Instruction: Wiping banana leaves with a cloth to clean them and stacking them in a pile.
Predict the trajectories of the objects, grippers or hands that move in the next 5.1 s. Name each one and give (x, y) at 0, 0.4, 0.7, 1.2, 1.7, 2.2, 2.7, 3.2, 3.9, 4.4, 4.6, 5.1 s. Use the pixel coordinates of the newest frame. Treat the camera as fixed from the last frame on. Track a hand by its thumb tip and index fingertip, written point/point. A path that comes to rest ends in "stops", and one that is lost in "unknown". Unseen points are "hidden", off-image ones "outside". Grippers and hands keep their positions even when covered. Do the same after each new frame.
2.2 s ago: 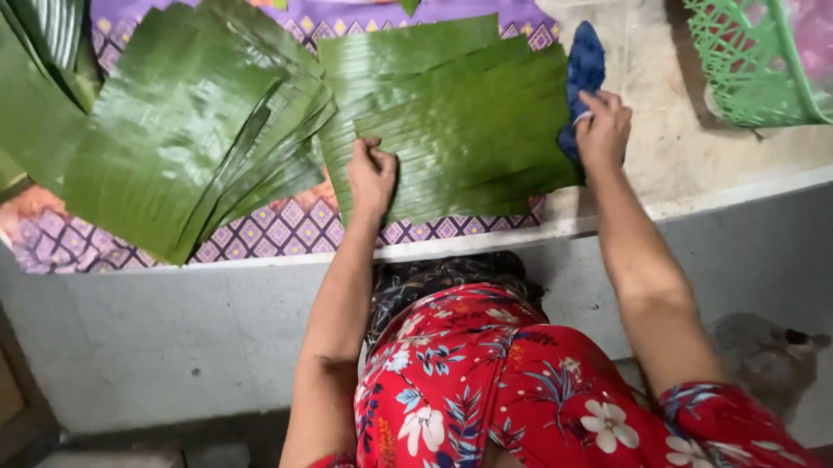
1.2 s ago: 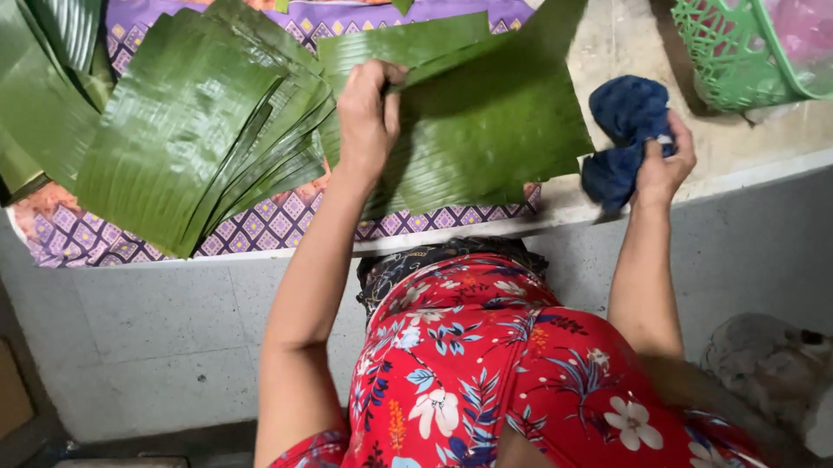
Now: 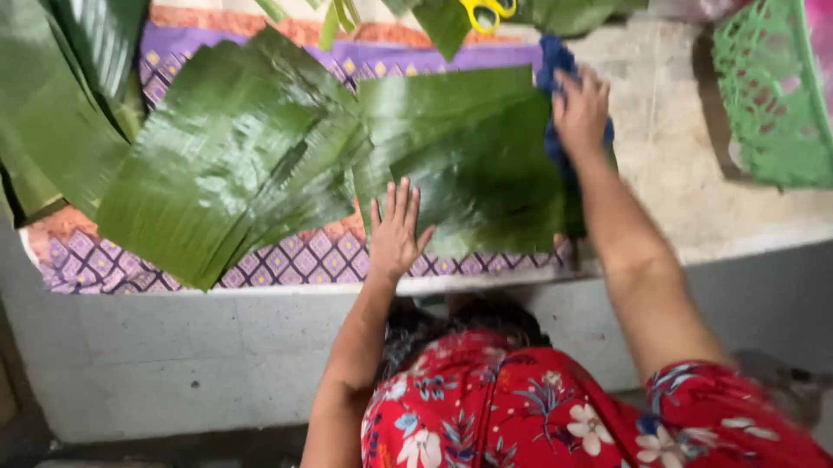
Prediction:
blue cloth: (560, 91) (443, 181) (616, 103) (472, 156) (374, 184) (496, 177) (495, 172) (611, 176) (525, 250) (450, 189) (374, 150) (371, 156)
cut banana leaf sheet: (471, 172) (471, 172) (471, 172) (471, 172) (471, 172) (471, 172) (471, 172) (471, 172) (503, 161) (406, 144) (252, 130) (217, 157)
left hand: (435, 226)/(417, 187) (435, 226)/(414, 187) (437, 223)/(417, 183) (513, 203)/(505, 162) (368, 192)/(350, 165) (454, 192)/(428, 162) (458, 193)/(427, 161) (449, 191)/(419, 146) (412, 137)/(415, 139) (269, 211)/(289, 204) (133, 258)/(146, 247) (227, 252)/(204, 236)
right hand: (558, 95)/(556, 70) (439, 194)/(445, 175) (620, 109)/(624, 87) (530, 171)/(533, 142) (561, 136)/(558, 117) (458, 195)/(457, 160) (476, 163)/(464, 143) (624, 142)/(625, 121) (513, 218)/(508, 202) (484, 130)/(459, 120) (380, 66)/(366, 62) (350, 123)/(347, 107)

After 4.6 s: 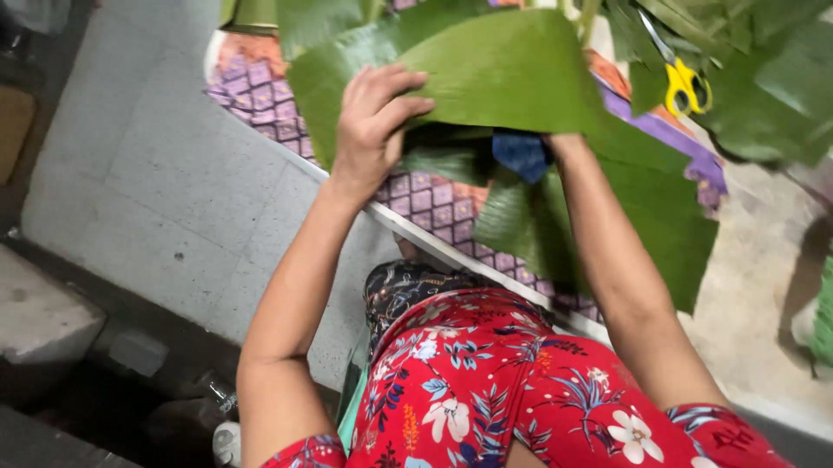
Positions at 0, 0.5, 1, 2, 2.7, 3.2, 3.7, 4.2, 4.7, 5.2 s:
blue cloth: (521, 152) (527, 154) (690, 218) (688, 221) (687, 231) (683, 271) (707, 343) (742, 348) (704, 290) (623, 200)
cut banana leaf sheet: (495, 75) (416, 82) stops
cut banana leaf sheet: (612, 221) (612, 221) (612, 221) (612, 221) (612, 221) (612, 221) (621, 237) (774, 250) (604, 221) (604, 221)
left hand: (412, 107)/(427, 106) (378, 156)/(375, 131) (526, 240)/(544, 208) (560, 217)/(568, 197) (546, 209)/(568, 180) (542, 213)/(556, 183) (547, 197)/(549, 178) (675, 220)/(699, 228) (576, 249)/(585, 208) (549, 246)/(550, 207)
right hand: (581, 93)/(566, 83) (533, 119)/(533, 106) (729, 186)/(735, 183) (693, 215)/(707, 199) (696, 236)/(716, 219) (689, 276)/(708, 261) (724, 333)/(741, 331) (762, 348)/(770, 345) (721, 278)/(758, 275) (621, 221)/(630, 191)

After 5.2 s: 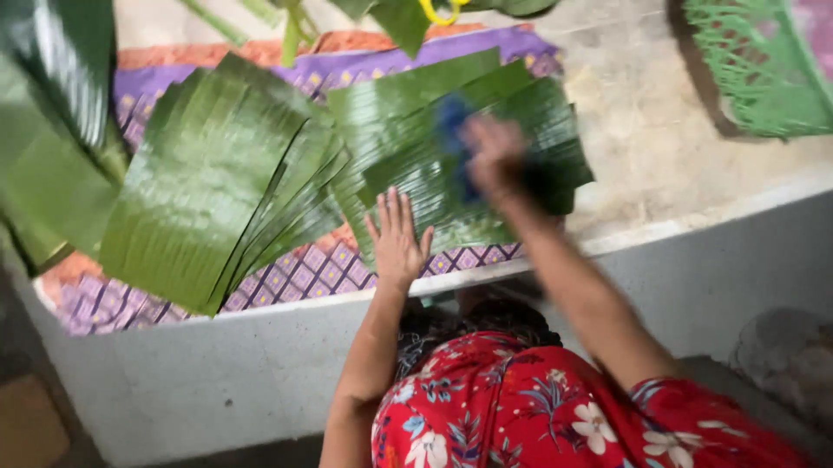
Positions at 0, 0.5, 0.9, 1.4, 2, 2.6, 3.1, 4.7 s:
blue cloth: (462, 140) (426, 208) (582, 127) (514, 113) (447, 158) (356, 216) (416, 181) (521, 91)
left hand: (431, 233)/(405, 199) (413, 220)/(391, 190) (410, 217)/(387, 189) (409, 217)/(387, 187) (497, 185)/(461, 145) (343, 172)/(338, 171) (456, 194)/(444, 168) (436, 214)/(417, 179)
right hand: (478, 157)/(459, 130) (445, 200)/(424, 173) (590, 127)/(588, 97) (535, 119)/(517, 97) (515, 142)/(516, 112) (513, 151)/(515, 118) (517, 153)/(518, 120) (512, 117)/(511, 99)

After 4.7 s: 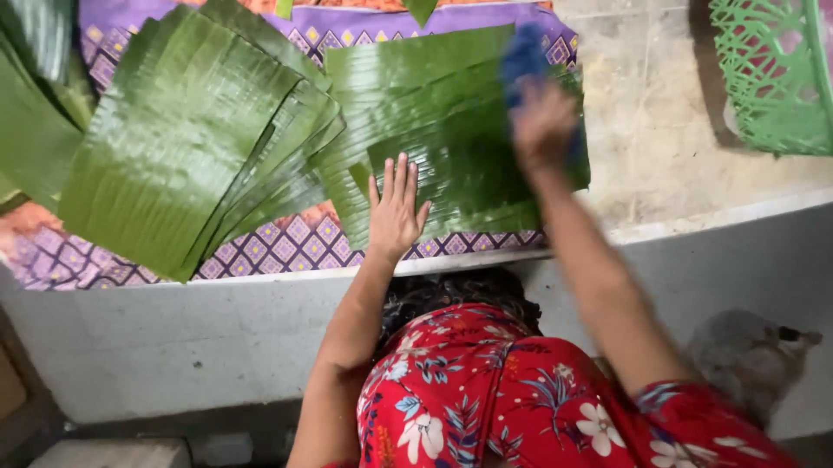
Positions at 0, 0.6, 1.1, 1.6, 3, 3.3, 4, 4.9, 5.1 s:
blue cloth: (531, 85) (611, 139) (571, 214) (295, 130) (422, 133) (457, 121) (530, 135) (340, 203) (389, 188)
cut banana leaf sheet: (471, 156) (471, 156) (483, 161) (141, 168) (159, 161) stops
left hand: (430, 203)/(414, 165) (420, 192)/(395, 156) (385, 141)/(391, 133) outside (394, 224)/(373, 186) (390, 225)/(368, 184) (393, 225)/(362, 179) (342, 187)/(340, 172) (384, 185)/(364, 149)
right hand: (519, 110)/(520, 91) (600, 161)/(609, 138) (574, 208)/(586, 188) (282, 101)/(299, 82) (418, 165)/(424, 150) (463, 148)/(450, 125) (525, 161)/(528, 166) (493, 157)/(497, 125) (543, 126)/(539, 101)

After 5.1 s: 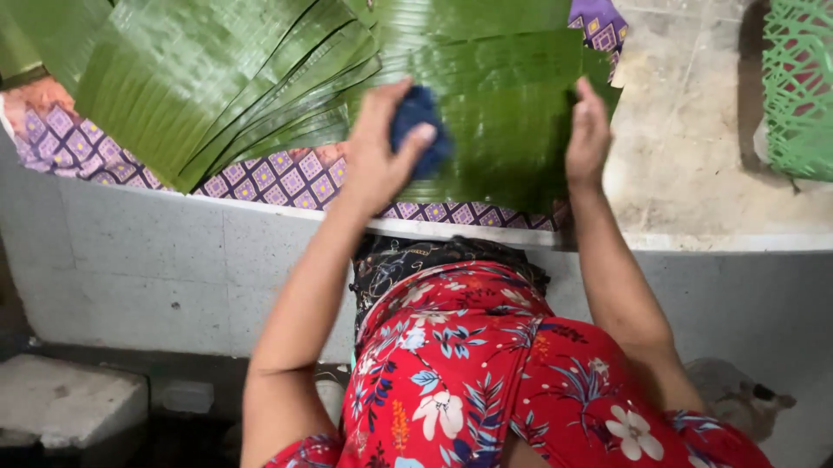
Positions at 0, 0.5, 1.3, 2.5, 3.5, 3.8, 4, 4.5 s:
blue cloth: (416, 130) (495, 145) (661, 230) (570, 105) (583, 121) (465, 119) (443, 116) (397, 89)
cut banana leaf sheet: (475, 117) (475, 117) (473, 93) (491, 128) stops
left hand: (413, 124)/(401, 84) (441, 149)/(417, 105) (456, 132)/(451, 133) (428, 163)/(412, 118) (430, 151)/(416, 108) (451, 142)/(433, 95) (499, 150)/(496, 117) (435, 90)/(433, 76)
right hand: (577, 109)/(578, 85) (476, 145)/(485, 119) (709, 214)/(701, 212) (577, 111)/(581, 87) (603, 112)/(610, 91) (522, 130)/(535, 104) stops

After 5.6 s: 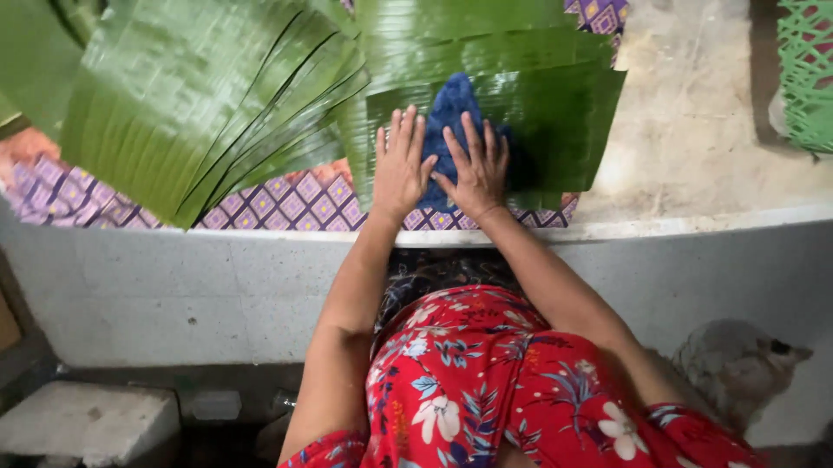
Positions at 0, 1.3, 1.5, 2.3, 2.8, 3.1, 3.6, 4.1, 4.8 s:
blue cloth: (457, 130) (599, 163) (552, 135) (562, 175) (410, 109) (530, 65) (415, 149) (534, 112) (546, 127)
cut banana leaf sheet: (501, 133) (368, 26) (324, 36) (165, 70) stops
left hand: (437, 153)/(422, 115) (293, 38)/(313, 21) unknown
right hand: (430, 170)/(444, 128) (632, 162)/(637, 153) (583, 132)/(601, 122) (587, 168)/(591, 164) (384, 146)/(393, 104) (528, 86)/(533, 46) (424, 165)/(412, 147) (524, 127)/(544, 101) (531, 152)/(545, 118)

